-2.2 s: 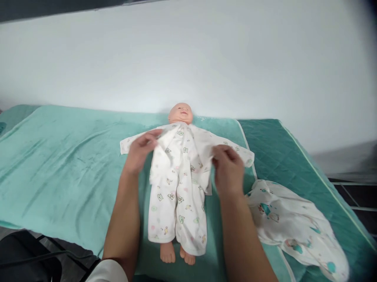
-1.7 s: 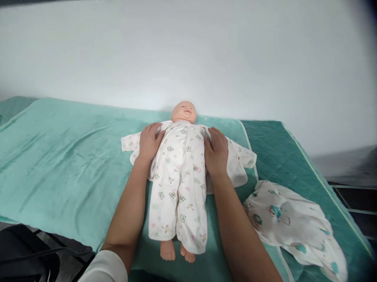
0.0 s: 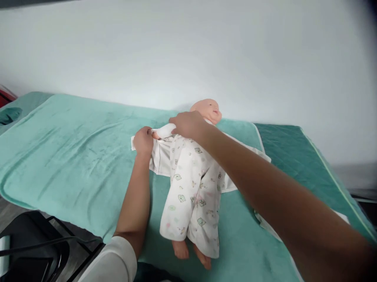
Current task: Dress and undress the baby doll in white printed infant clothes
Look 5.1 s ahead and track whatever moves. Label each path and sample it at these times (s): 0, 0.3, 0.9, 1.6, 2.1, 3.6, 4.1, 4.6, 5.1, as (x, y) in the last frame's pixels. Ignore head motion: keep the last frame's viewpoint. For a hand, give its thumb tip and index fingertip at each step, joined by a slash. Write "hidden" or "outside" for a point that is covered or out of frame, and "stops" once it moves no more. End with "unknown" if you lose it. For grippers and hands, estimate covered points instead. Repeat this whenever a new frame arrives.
baby doll: (193, 153) (198, 151) (190, 154) (194, 150) (194, 150) (180, 141) (179, 143) (188, 151) (187, 147)
white baby shirt with pastel print: (165, 157) (167, 154) (242, 160) (242, 160) (247, 162) (224, 159) (237, 166) stops
left hand: (148, 132)/(152, 130) (151, 135)/(147, 128) (158, 136)/(158, 129) (163, 137)/(166, 125) (211, 138)/(215, 134) (208, 131)/(211, 130) (208, 133)/(212, 130) (206, 130)/(204, 127) (182, 135)/(180, 132)
right hand: (175, 132)/(174, 129) (177, 127)/(180, 123) (197, 125)/(190, 121) (224, 139)/(221, 132) (227, 137)/(224, 130) (241, 136)/(236, 138) (262, 140)/(264, 127) (221, 131)/(220, 123) (192, 144)/(195, 129)

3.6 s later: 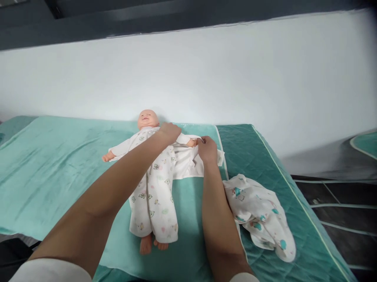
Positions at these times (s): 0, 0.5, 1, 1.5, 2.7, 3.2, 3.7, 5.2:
baby doll: (148, 149) (147, 151) (153, 156) (150, 152) stops
white baby pants with pastel print: (153, 190) (153, 190) (153, 190) (150, 189) (149, 195) (152, 199) (148, 206) (148, 199)
left hand: (171, 138)/(175, 136) (171, 140)/(176, 136) (166, 137)/(166, 135) (147, 143)/(147, 141) (144, 148)/(139, 158) (138, 166)/(135, 175) (133, 171)/(129, 181) (144, 186)/(138, 186)
right hand: (199, 139)/(197, 141) (211, 140)/(211, 130) (178, 137)/(178, 130) (155, 150)/(159, 137) (162, 165)/(170, 170) (164, 162)/(168, 166) (154, 195)/(163, 183) (152, 203)/(160, 197)

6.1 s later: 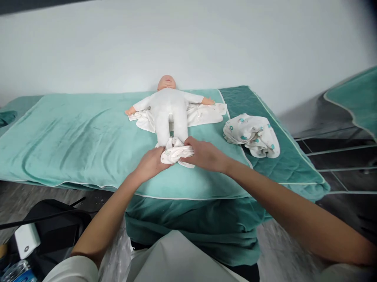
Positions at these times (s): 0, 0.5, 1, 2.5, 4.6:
baby doll: (169, 104) (169, 104) (169, 104) (166, 109) (103, 110)
white baby shirt with pastel print: (199, 114) (199, 114) (199, 114) (199, 114) (175, 115)
white baby pants with pastel print: (176, 153) (186, 169) (194, 141) (148, 155) (149, 160)
left hand: (174, 163)/(168, 156) (176, 164)/(175, 150) (182, 115)/(176, 110) (143, 134)/(136, 124) (146, 130)/(145, 129)
right hand: (182, 160)/(185, 149) (186, 145)/(192, 157) (175, 77)/(185, 97) (154, 106)/(155, 99) (171, 105)/(173, 105)

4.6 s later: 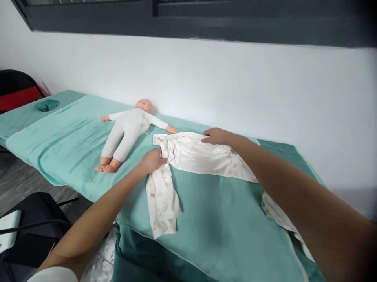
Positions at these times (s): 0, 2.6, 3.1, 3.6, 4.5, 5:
white baby shirt with pastel print: (206, 155) hidden (9, 253) (52, 227) stops
white baby pants with pastel print: (162, 196) hidden outside (14, 273) (93, 252) (93, 252)
white baby shirt with teal print: (280, 218) (280, 218) (280, 218) (280, 218) (243, 164) (234, 162)
white baby pants with teal print: hidden hidden hidden hidden (254, 192) (239, 184)
right hand: (203, 141)/(204, 140) (194, 201)/(190, 193) (199, 203)/(192, 196) (229, 208)/(221, 201) (263, 153)/(251, 147) (265, 159)/(267, 155)

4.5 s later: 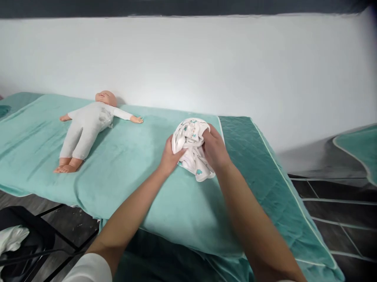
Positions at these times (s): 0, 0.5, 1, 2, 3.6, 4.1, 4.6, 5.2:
white baby shirt with teal print: (192, 143) (187, 144) (177, 148) (166, 146) (161, 147) (152, 144) (173, 150) (174, 149)
white baby pants with teal print: (199, 166) (189, 163) (186, 167) (222, 143) (203, 145) (182, 148) (209, 153) (239, 157)
left hand: (187, 148)/(177, 135) (169, 141)/(168, 139) (165, 136)/(176, 137) (138, 134)/(139, 135) (196, 168)/(190, 161) (175, 146)/(172, 146) (176, 148)/(179, 146) (172, 144)/(174, 145)
right hand: (200, 129)/(195, 127) (209, 135)/(212, 131) (179, 147)/(180, 138) (246, 130)/(232, 127) (216, 139)/(208, 138) (188, 155)/(186, 140) unknown

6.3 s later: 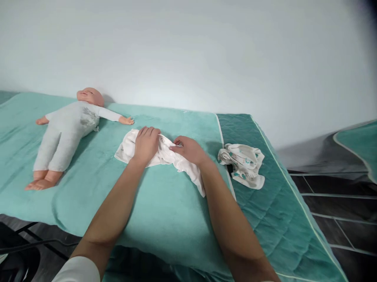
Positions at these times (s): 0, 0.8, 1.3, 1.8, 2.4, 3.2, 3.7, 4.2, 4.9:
white baby shirt with teal print: (163, 151) hidden (153, 204) (153, 185) (142, 175) (142, 175) (142, 175) (151, 163) (159, 161)
left hand: (157, 136)/(160, 135) (78, 129)/(95, 126) (124, 140)/(123, 132) (151, 149)/(147, 139) (155, 146)/(150, 131) (158, 139)/(150, 131) (128, 154)/(127, 145) (112, 138)/(106, 130) (125, 143)/(128, 139)
right hand: (171, 146)/(175, 146) (266, 141)/(233, 127) (210, 145)/(202, 141) (166, 152)/(175, 142) (170, 148)/(179, 135) (169, 141)/(176, 133) (165, 159)/(171, 148) (163, 171)/(167, 158) (202, 146)/(198, 141)

